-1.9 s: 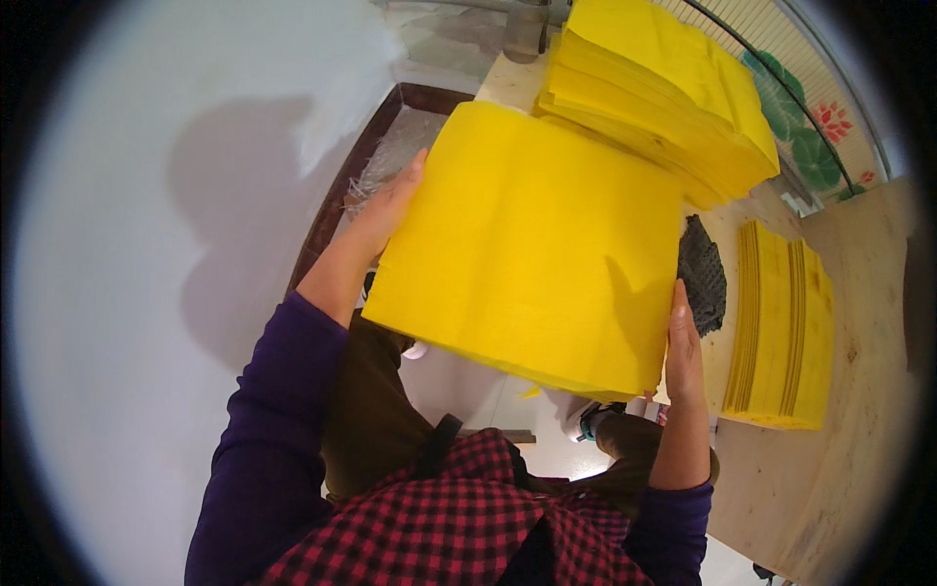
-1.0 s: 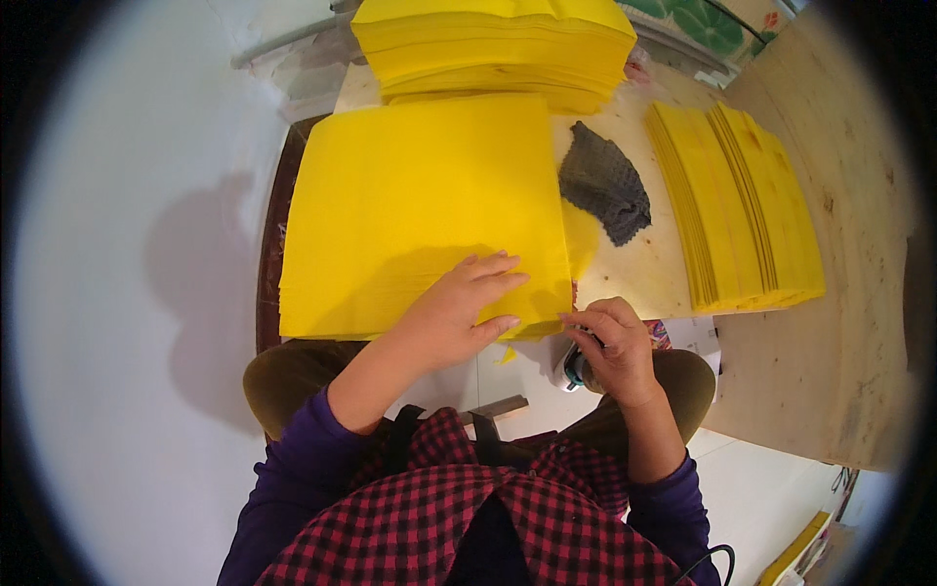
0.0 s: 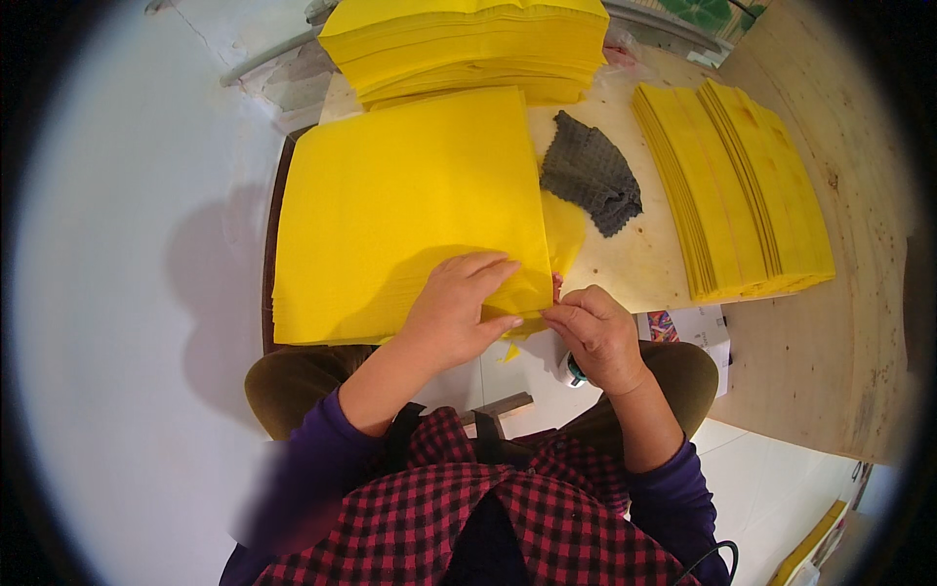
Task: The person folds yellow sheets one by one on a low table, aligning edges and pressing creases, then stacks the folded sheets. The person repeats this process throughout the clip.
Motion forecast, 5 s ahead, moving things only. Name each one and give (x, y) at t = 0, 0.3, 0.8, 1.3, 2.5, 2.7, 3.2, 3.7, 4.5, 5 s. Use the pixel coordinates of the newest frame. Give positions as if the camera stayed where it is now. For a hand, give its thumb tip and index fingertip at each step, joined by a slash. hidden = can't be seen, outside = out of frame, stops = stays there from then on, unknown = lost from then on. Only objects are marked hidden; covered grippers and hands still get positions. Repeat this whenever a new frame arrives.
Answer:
small red paper strip: hidden (548, 308) (575, 261) (599, 265) stops
left hand: (513, 320)/(513, 266) (515, 318)/(513, 268) (499, 280)/(503, 266) (497, 271)/(489, 274) (283, 278)/(282, 258) (280, 278)/(279, 262) (274, 266)/(285, 257) (292, 260)/(294, 271) stops
right hand: (557, 326)/(552, 314) (553, 316)/(552, 305) (599, 262)/(602, 258) (618, 257)/(617, 238) (545, 222)/(545, 218) (550, 225)/(551, 221) (557, 225)/(557, 218) (550, 224)/(553, 220) (545, 231)/(555, 206) (551, 230)/(561, 200)

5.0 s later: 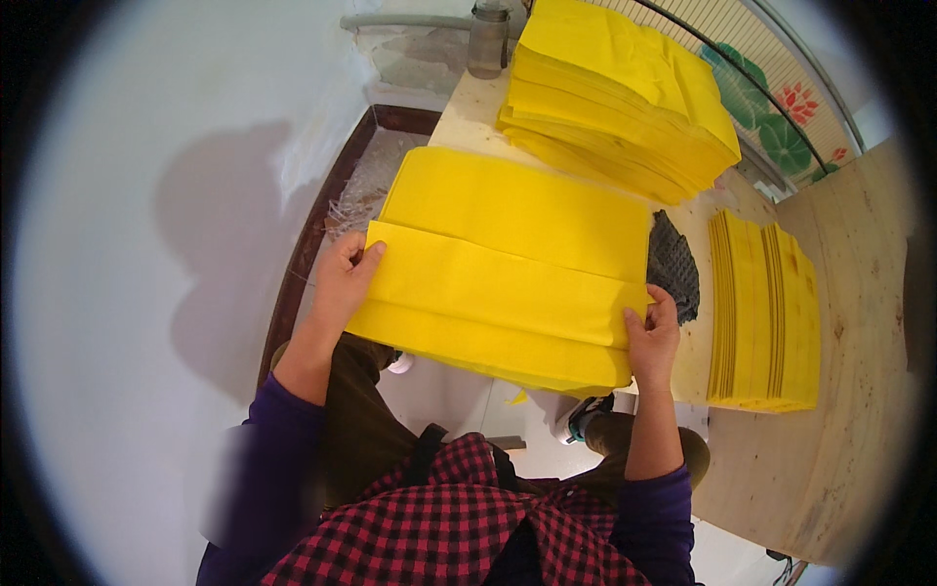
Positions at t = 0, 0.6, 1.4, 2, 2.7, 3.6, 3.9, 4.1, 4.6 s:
left hand: (381, 247)/(369, 258) (386, 258)/(367, 264) (391, 258)/(374, 261) (514, 286)/(514, 238) (417, 256)/(394, 217) (406, 260)/(388, 222) (358, 270)/(351, 249) (371, 306)/(383, 300) (353, 272)/(375, 269)
right hand: (628, 312)/(645, 290) (627, 317)/(645, 293) (484, 283)/(525, 239) (574, 291)/(619, 264) (575, 291)/(622, 265) (583, 325)/(620, 292) (611, 353)/(623, 326) (624, 362)/(599, 351) (658, 345)/(626, 334)

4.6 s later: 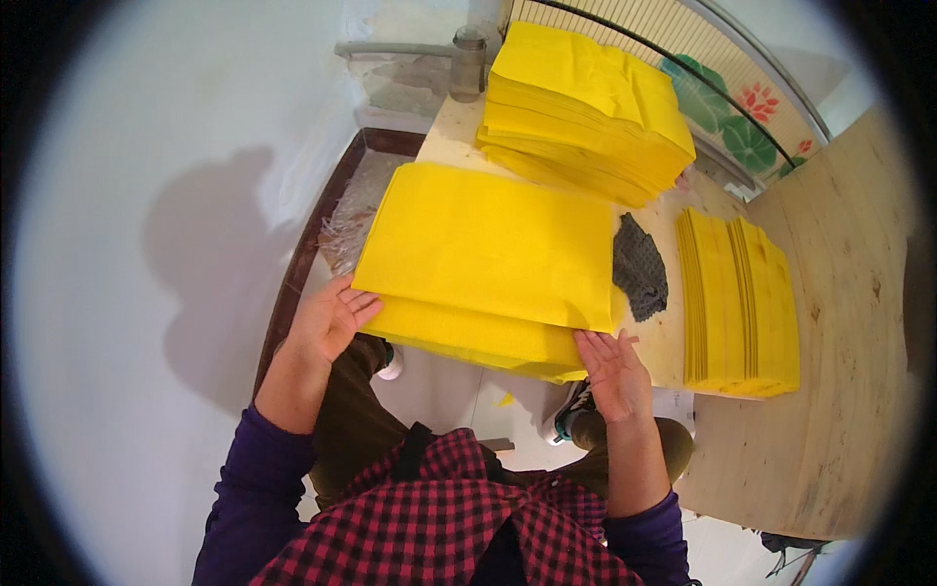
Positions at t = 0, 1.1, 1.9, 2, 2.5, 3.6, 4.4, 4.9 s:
left hand: (349, 272)/(368, 271) (394, 188)/(400, 183) (384, 192)/(387, 186) (383, 195)/(385, 187) (382, 200)/(382, 190) (376, 202)/(380, 191) (372, 195)/(378, 191) (374, 195)/(379, 191)
right hand: (628, 330)/(598, 325) (603, 228)/(603, 227) (611, 234)/(608, 227) (611, 235)/(609, 228) (608, 239)/(610, 229) (595, 243)/(605, 228) (604, 234)/(605, 223) (608, 234)/(607, 231)

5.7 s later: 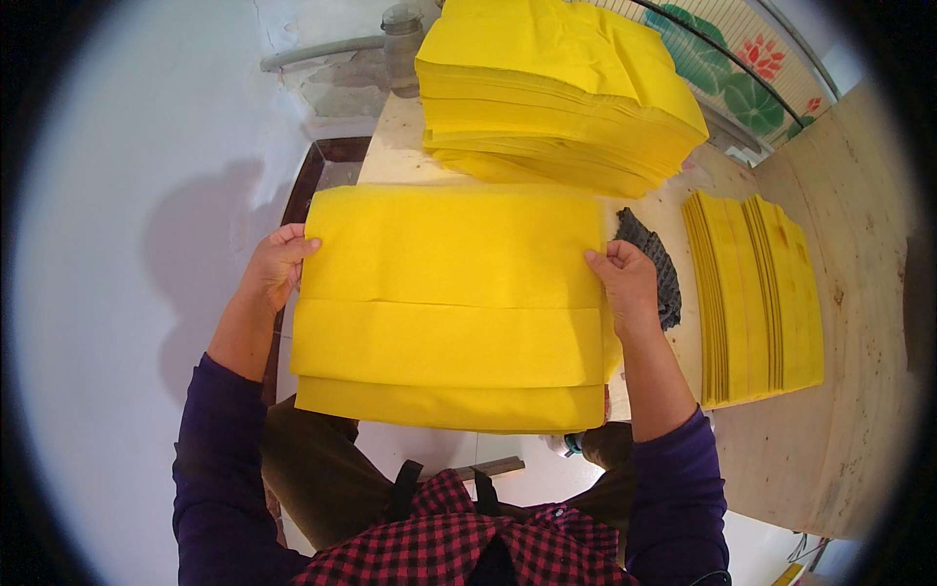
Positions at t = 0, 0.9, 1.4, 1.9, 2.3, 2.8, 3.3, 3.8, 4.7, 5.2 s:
right hand: (588, 252)/(592, 253) (604, 259)/(605, 244) (602, 254)/(599, 251) (606, 262)/(604, 260) (607, 274)/(604, 259) (608, 284)/(604, 268) (603, 285)/(601, 276) stops

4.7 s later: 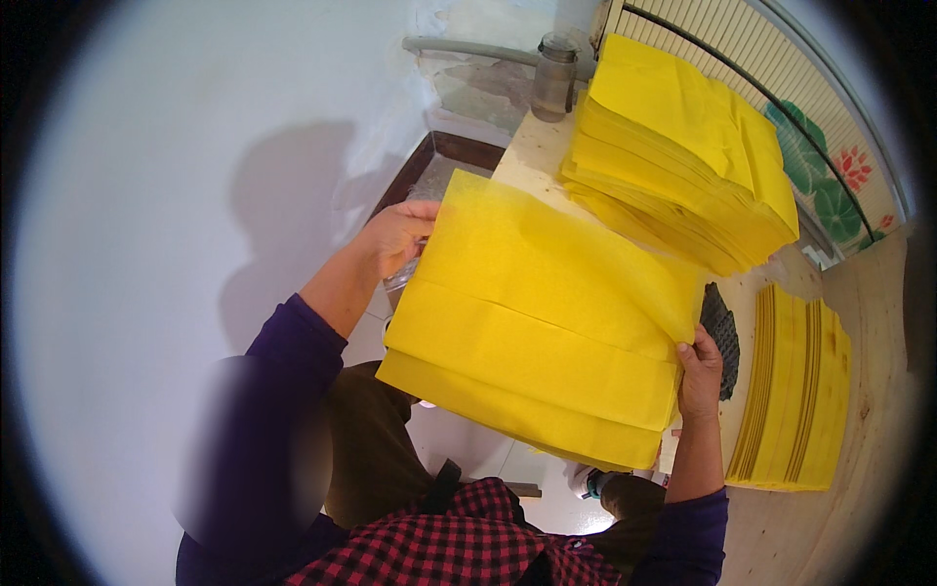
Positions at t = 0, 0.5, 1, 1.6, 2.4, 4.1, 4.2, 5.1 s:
left hand: (445, 223)/(458, 216) (441, 237)/(450, 222) (439, 239)/(446, 230) (435, 251)/(435, 248) (430, 248)/(433, 249) (420, 238)/(422, 239) (420, 237)/(422, 237) (432, 245)/(431, 225)
right hand: (675, 345)/(678, 336) (675, 345)/(676, 336) (675, 344)/(676, 336) (678, 337)/(678, 330) (680, 332)/(681, 327) (692, 327)/(694, 307) (693, 327)/(695, 307) (678, 344)/(694, 317)

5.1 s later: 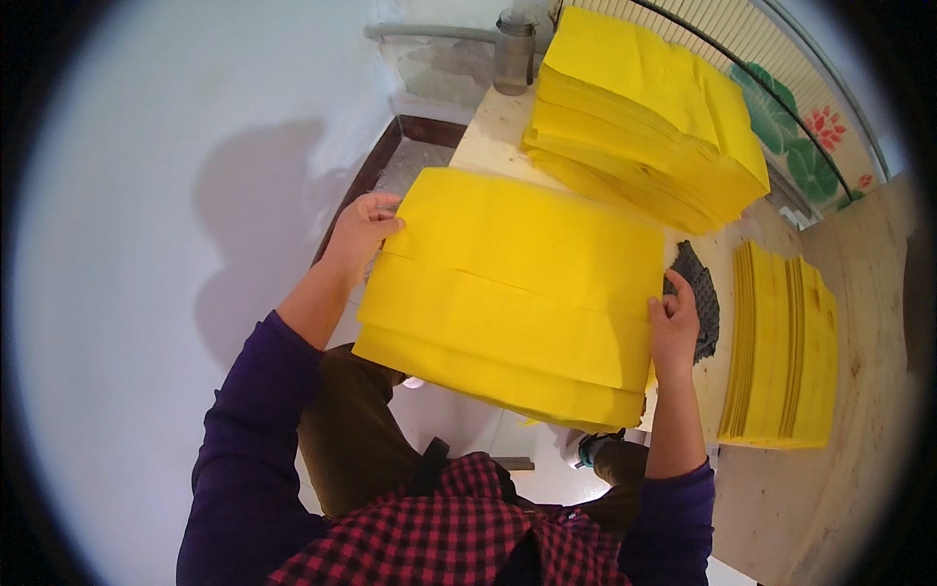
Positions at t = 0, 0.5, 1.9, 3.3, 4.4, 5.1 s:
yellow sheet: (518, 275) (522, 277) (532, 281) (524, 268) (526, 264) (510, 303)
left hand: (400, 222)/(399, 203) (464, 307)/(481, 268) (441, 336)/(448, 312) (354, 275)/(373, 272) (424, 191)/(428, 182) (392, 251)/(388, 244)
right hand: (654, 302)/(668, 276) (545, 366)/(573, 307) (583, 396)/(592, 360) (642, 374)/(633, 366) (659, 259)/(660, 258) (638, 343)/(648, 331)

